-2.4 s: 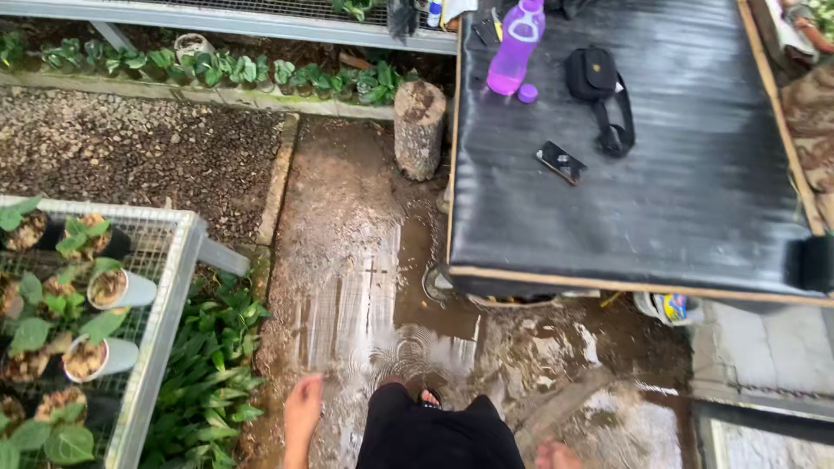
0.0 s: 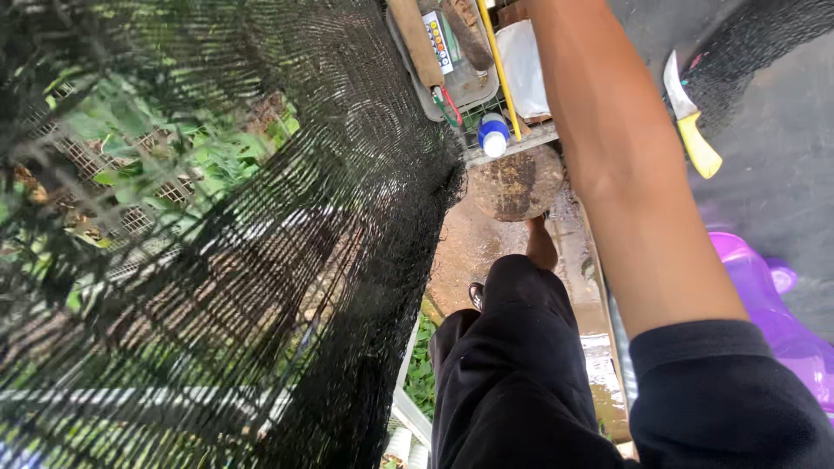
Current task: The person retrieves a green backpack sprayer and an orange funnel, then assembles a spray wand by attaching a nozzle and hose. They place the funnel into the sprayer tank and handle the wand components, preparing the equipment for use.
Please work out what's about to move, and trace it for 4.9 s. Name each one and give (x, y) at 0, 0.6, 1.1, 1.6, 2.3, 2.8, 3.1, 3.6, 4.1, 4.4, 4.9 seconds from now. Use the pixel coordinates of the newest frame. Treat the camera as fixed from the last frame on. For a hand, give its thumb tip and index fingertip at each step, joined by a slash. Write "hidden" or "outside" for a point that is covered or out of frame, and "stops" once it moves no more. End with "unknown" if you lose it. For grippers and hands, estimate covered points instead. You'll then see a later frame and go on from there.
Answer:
clear plastic bag of sprayer parts: hidden hidden (750, 250) (636, 372) (608, 410) outside outside outside outside outside outside
small curved black nozzle with red tip: hidden hidden hidden hidden hidden hidden hidden (575, 455) outside outside outside
left hand: (261, 369)/(204, 408) (278, 362)/(224, 398) (235, 421)/outside (609, 382)/(611, 361) (592, 410)/(594, 402) outside outside (536, 457)/(537, 415) outside/(536, 441) outside/(542, 444) outside/(545, 457)

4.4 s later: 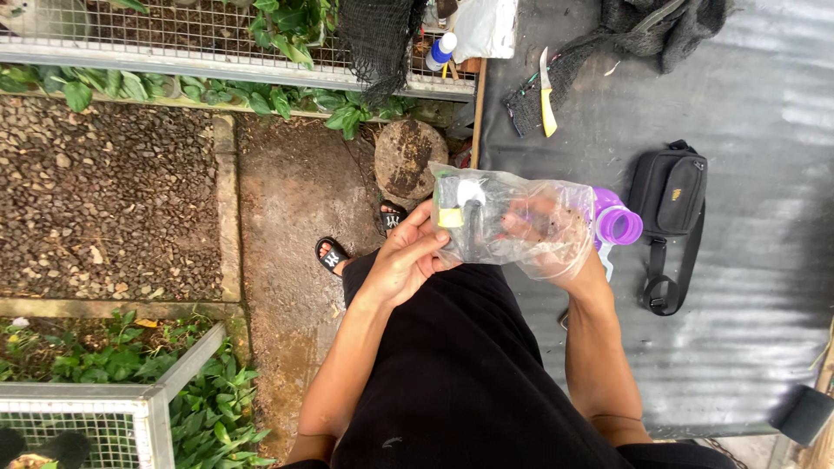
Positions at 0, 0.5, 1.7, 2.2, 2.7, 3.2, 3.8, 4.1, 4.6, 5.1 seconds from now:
clear plastic bag of sprayer parts: (508, 219) (503, 232) (436, 193) (479, 155) outside hidden hidden hidden hidden hidden
small curved black nozzle with red tip: (474, 228) (483, 230) (557, 205) (534, 180) outside (453, 166) (245, 351) outside outside outside
left hand: (443, 234)/(454, 198) (445, 247)/(457, 203) (386, 218)/(393, 183) (390, 222)/(384, 194) (314, 263)/(306, 237) (340, 238)/(337, 215) (224, 370)/(204, 351) outside outside outside
right hand: (506, 225)/(512, 207) (495, 245)/(502, 211) (561, 222)/(544, 199) (510, 175)/(512, 183) outside (468, 161)/(425, 145) (265, 344)/(248, 335) outside outside outside

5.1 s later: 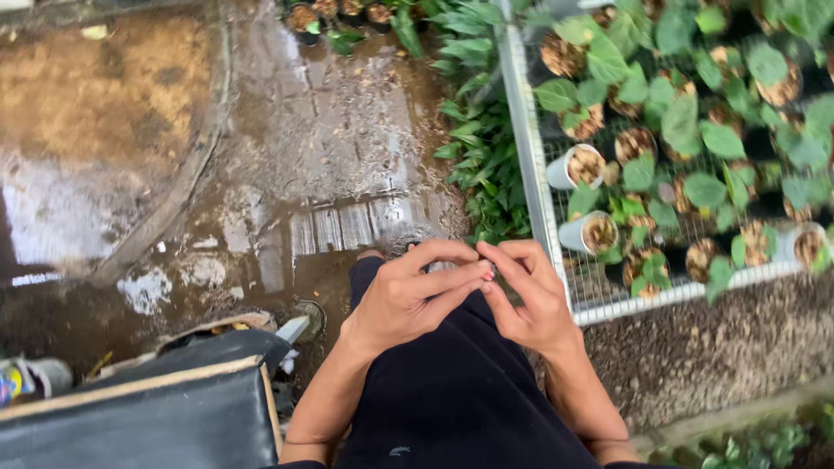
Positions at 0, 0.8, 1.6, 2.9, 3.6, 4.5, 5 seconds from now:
small curved black nozzle with red tip: (483, 270) (181, 90) outside outside hidden hidden hidden
left hand: (473, 287)/(485, 268) (80, 123)/(68, 114) outside outside outside outside outside
right hand: (485, 281)/(486, 246) (199, 99)/(181, 73) outside outside outside outside outside

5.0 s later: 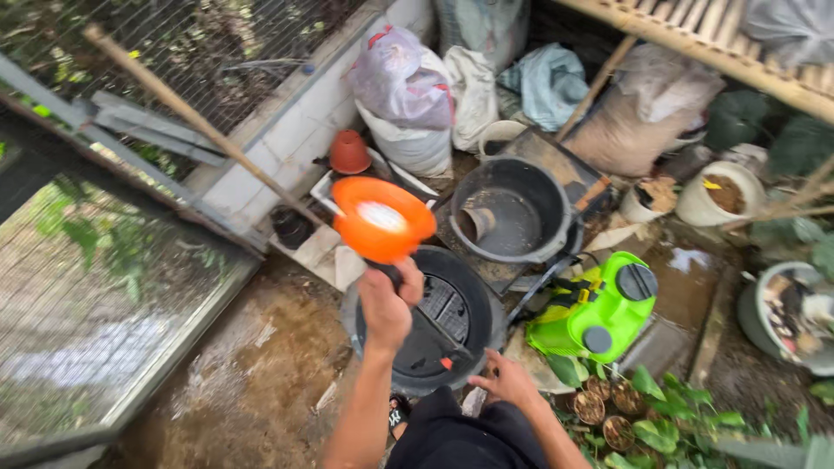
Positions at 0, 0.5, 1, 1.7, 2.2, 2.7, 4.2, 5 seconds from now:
spray wand with orange cone head: (384, 241) (499, 345) (417, 373) (460, 380) (421, 423) (498, 403) (439, 329) (450, 381)
left hand: (370, 273)/(407, 266) (480, 399)/(500, 381) (457, 444)/(403, 339) outside/(506, 335) outside/(496, 400) (498, 448)/(517, 376) (418, 383)/(464, 319) (389, 403)/(519, 373)
right hand: (471, 375)/(486, 344) (485, 398)/(504, 383) (421, 405)/(432, 397) (444, 404)/(450, 381) (416, 412)/(437, 364) (459, 393)/(468, 348) (448, 380)/(459, 364) (424, 371)/(439, 326)

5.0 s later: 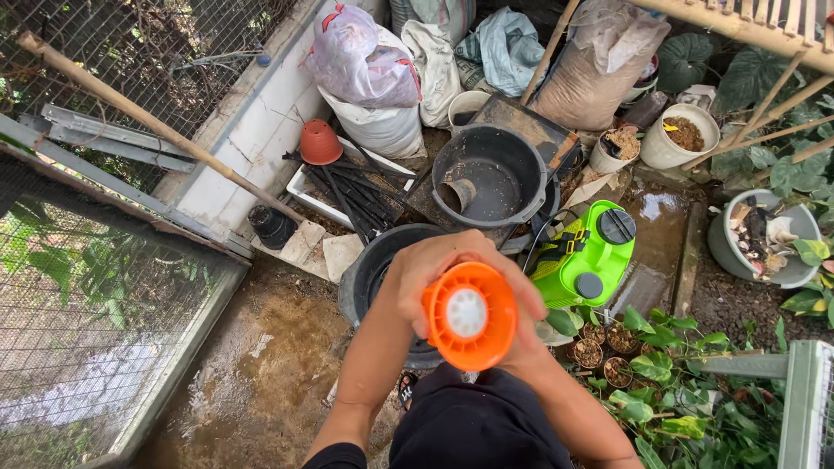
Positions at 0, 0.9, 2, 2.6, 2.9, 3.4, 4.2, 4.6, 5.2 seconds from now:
spray wand with orange cone head: (469, 315) (414, 280) (399, 264) (395, 279) (400, 294) (388, 293) (423, 292) (464, 315) (482, 253)
left hand: (421, 336)/(534, 288) (417, 309)/(405, 196) (429, 294)/(386, 207) (428, 306)/(389, 219) (419, 329)/(400, 227) (413, 323)/(392, 242) (446, 316)/(415, 239) (491, 306)/(457, 248) (492, 275)/(474, 219)
right hand: (439, 318)/(447, 273) (450, 295)/(460, 271) (432, 277)/(446, 245) (432, 294)/(444, 255) (446, 326)/(444, 272) (469, 324)/(455, 317) (448, 305)/(446, 272) (459, 311)/(462, 316) (484, 287)/(480, 255)

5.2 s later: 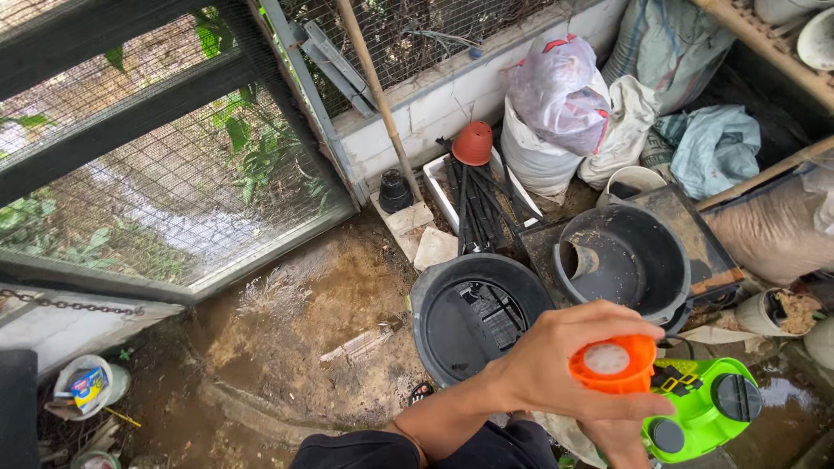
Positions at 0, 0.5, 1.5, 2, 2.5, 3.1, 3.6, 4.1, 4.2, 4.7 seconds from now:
spray wand with orange cone head: (610, 363) (609, 352) (600, 389) (584, 401) (587, 352) (595, 333) (577, 433) (606, 409) (589, 429) (525, 374)
left hand: (636, 413)/(647, 346) (622, 411)/(613, 316) (668, 450)/(681, 354) outside/(661, 366) (640, 407)/(619, 319) (654, 377)/(607, 294) outside/(657, 377) outside/(658, 365) (612, 467)/(642, 388) (555, 425)/(580, 343)
right hand: (576, 384)/(592, 354) (558, 368)/(581, 340) (541, 371)/(545, 338) (538, 375)/(534, 340) (530, 365)/(535, 333) (529, 355)/(539, 332) (532, 402)/(535, 370) (546, 395)/(553, 360) (542, 401)/(546, 364) (541, 381)/(565, 343)

